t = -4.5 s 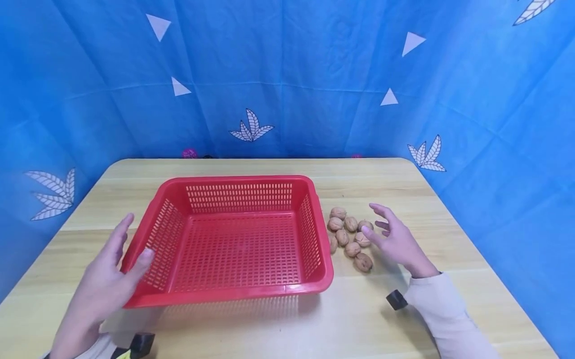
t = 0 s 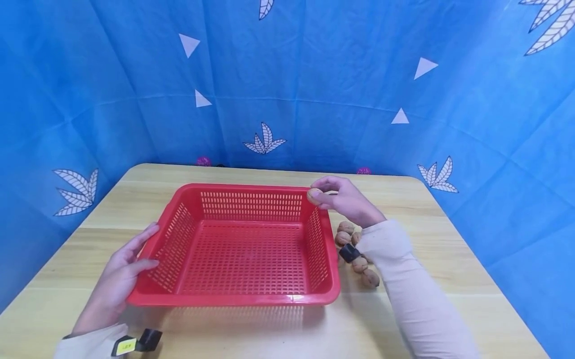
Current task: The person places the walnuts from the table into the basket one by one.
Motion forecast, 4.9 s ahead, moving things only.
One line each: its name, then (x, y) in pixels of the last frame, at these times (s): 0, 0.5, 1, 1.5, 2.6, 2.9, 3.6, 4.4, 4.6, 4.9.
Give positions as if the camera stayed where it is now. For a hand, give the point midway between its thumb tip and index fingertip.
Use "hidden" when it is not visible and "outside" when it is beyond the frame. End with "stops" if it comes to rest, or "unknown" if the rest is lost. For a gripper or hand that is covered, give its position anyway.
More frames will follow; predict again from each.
walnut: (314, 196) (302, 199) (290, 203) (282, 214) (288, 241) stops
right hand: (306, 192) (294, 195) (281, 201) (273, 213) (278, 244) (281, 247) (281, 250) (283, 229) (285, 220) (302, 206)

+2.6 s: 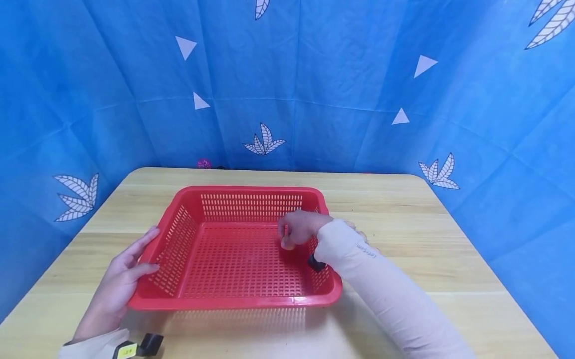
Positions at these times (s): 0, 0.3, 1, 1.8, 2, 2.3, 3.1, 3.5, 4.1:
right hand: (278, 246) (280, 249) (281, 252) (282, 231) (285, 222) (301, 207) (344, 205) (353, 211) (359, 226)

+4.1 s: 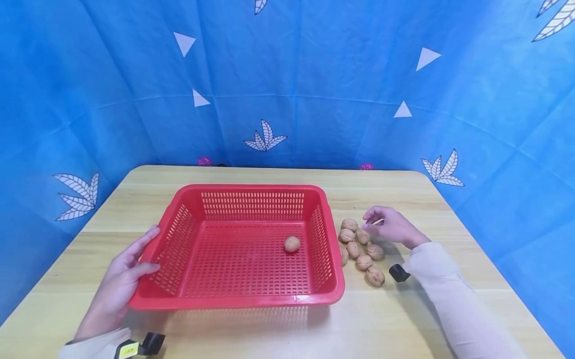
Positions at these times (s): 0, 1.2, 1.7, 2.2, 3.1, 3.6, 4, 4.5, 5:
walnut: (362, 236) (363, 236) (366, 231) (366, 220) (358, 207) (345, 199) (335, 195) (321, 194) (308, 195)
right hand: (360, 224) (356, 236) (360, 229) (359, 219) (350, 205) (338, 196) (326, 193) (312, 191) (299, 193)

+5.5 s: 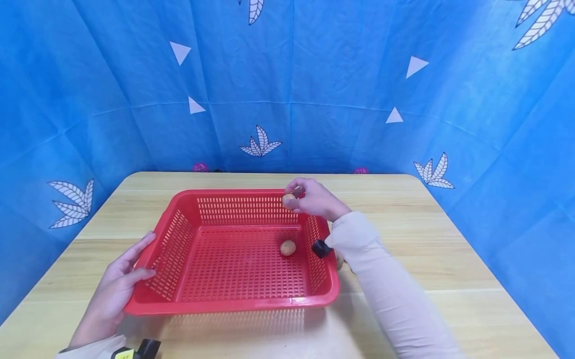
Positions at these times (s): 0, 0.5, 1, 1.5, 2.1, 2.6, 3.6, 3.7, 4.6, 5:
walnut: (289, 200) (276, 204) (270, 214) (270, 227) (273, 236) stops
right hand: (280, 200) (268, 204) (262, 215) (262, 229) (259, 240) (259, 241) (272, 218) (277, 214) (332, 206) (340, 218)

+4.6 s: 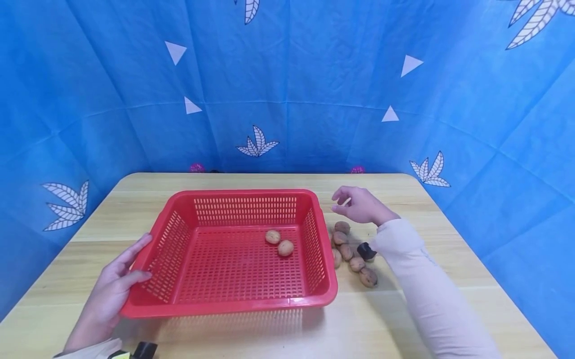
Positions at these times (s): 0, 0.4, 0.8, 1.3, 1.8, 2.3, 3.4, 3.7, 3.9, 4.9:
walnut: (341, 228) (341, 228) (341, 227) (341, 228) (340, 226) (341, 219) (336, 200) (330, 193) (327, 193) (303, 194)
right hand: (330, 205) (337, 217) (336, 224) (335, 225) (334, 224) (335, 217) (329, 197) (323, 191) (319, 191) (293, 194)

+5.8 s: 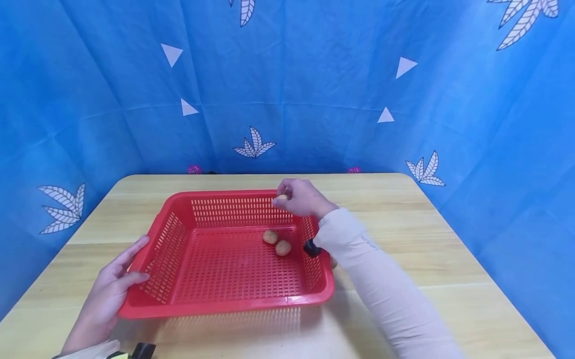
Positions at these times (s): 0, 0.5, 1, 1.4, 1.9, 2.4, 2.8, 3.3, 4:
walnut: (281, 200) (269, 206) (261, 213) (257, 222) (259, 238) (260, 248) (262, 251) stops
right hand: (272, 201) (260, 209) (251, 217) (247, 227) (248, 243) (248, 252) (249, 256) (250, 260) (246, 252)

